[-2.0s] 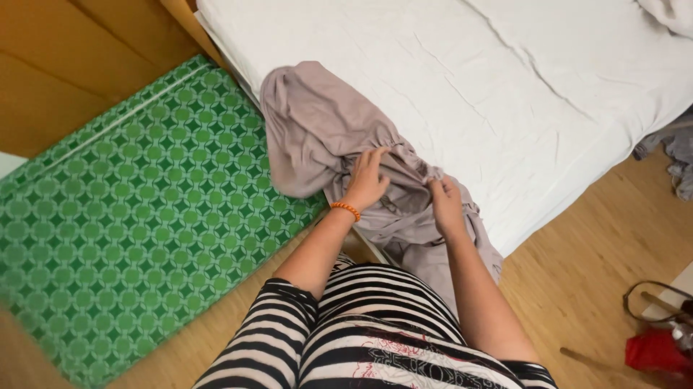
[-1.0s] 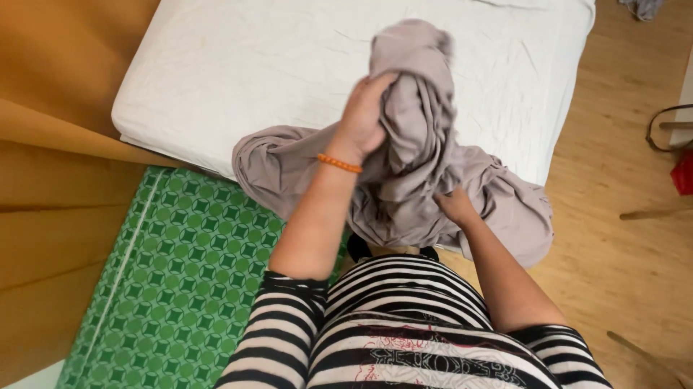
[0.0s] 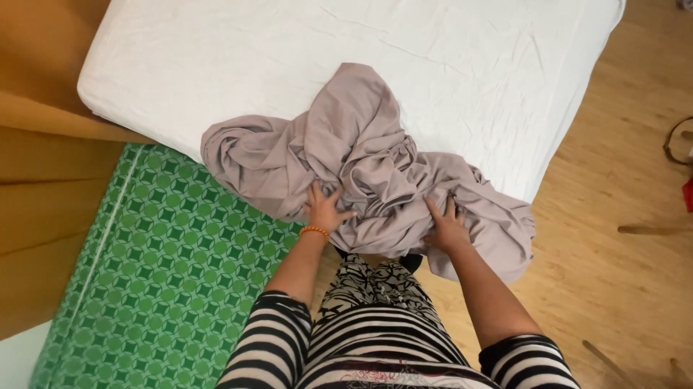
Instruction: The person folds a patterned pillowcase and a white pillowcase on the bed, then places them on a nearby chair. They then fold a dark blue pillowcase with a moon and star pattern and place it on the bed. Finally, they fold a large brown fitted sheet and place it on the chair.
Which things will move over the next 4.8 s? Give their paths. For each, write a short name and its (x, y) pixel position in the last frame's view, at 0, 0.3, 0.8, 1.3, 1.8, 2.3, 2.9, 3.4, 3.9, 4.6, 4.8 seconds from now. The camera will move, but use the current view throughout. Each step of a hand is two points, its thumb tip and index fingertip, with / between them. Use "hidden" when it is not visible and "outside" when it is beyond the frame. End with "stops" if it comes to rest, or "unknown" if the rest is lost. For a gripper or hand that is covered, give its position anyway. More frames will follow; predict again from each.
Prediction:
large brown fitted sheet: (370, 182) (365, 183) (410, 210) (414, 196) (403, 178) (400, 174) (397, 171) (395, 173) (390, 185) (394, 187) (394, 196)
left hand: (355, 218)/(341, 184) (361, 210)/(354, 197) (470, 185)/(445, 193) (355, 194)/(334, 170) (358, 230)/(364, 193) (397, 181)/(397, 170) (362, 208)/(362, 201) (366, 238)/(367, 215) (352, 262)/(360, 240) (357, 250)/(359, 238) (356, 244)/(348, 227)
right hand: (424, 248)/(428, 194) (427, 231)/(421, 215) (436, 187)/(442, 174) (448, 212)/(460, 190) (431, 247)/(449, 217) (415, 256)/(445, 214) (432, 217)/(441, 209) (404, 254)/(409, 232) (396, 252)/(396, 231) (402, 249)/(406, 241) (404, 256)/(409, 251)

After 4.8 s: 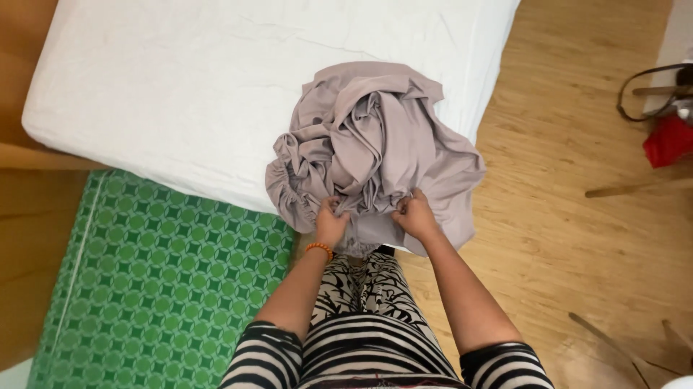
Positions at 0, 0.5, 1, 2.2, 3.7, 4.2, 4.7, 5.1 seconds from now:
large brown fitted sheet: (375, 157) (404, 176) (406, 170) (432, 243) (475, 278) (619, 311) outside outside
left hand: (347, 212)/(337, 198) (388, 209)/(399, 203) (411, 245)/(415, 224) (467, 255)/(467, 242) (465, 216)/(458, 189) (574, 250)/(581, 220) outside outside
right hand: (396, 214)/(401, 209) (419, 237)/(424, 234) (427, 249)/(431, 245) (450, 247)/(481, 211) (501, 271)/(536, 242) (605, 283)/(650, 253) outside outside

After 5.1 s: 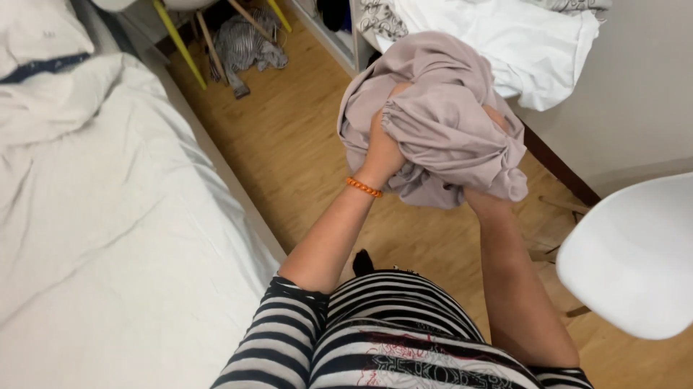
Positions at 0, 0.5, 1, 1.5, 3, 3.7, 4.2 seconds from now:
large brown fitted sheet: (435, 117) (482, 83) (478, 89) (485, 115) (498, 109) (507, 129) (507, 129)
left hand: (428, 119)/(422, 89) (484, 66)/(482, 22) (494, 90)/(481, 24) (448, 172)/(450, 135) (429, 157)/(430, 128) (323, 171)/(313, 149) (280, 150)/(267, 133)
right hand: (449, 137)/(476, 102) (473, 122)/(514, 90) (528, 89)/(576, 58) (472, 162)/(487, 136) (463, 165)/(475, 155) (336, 180)/(335, 160) (290, 160)/(278, 136)

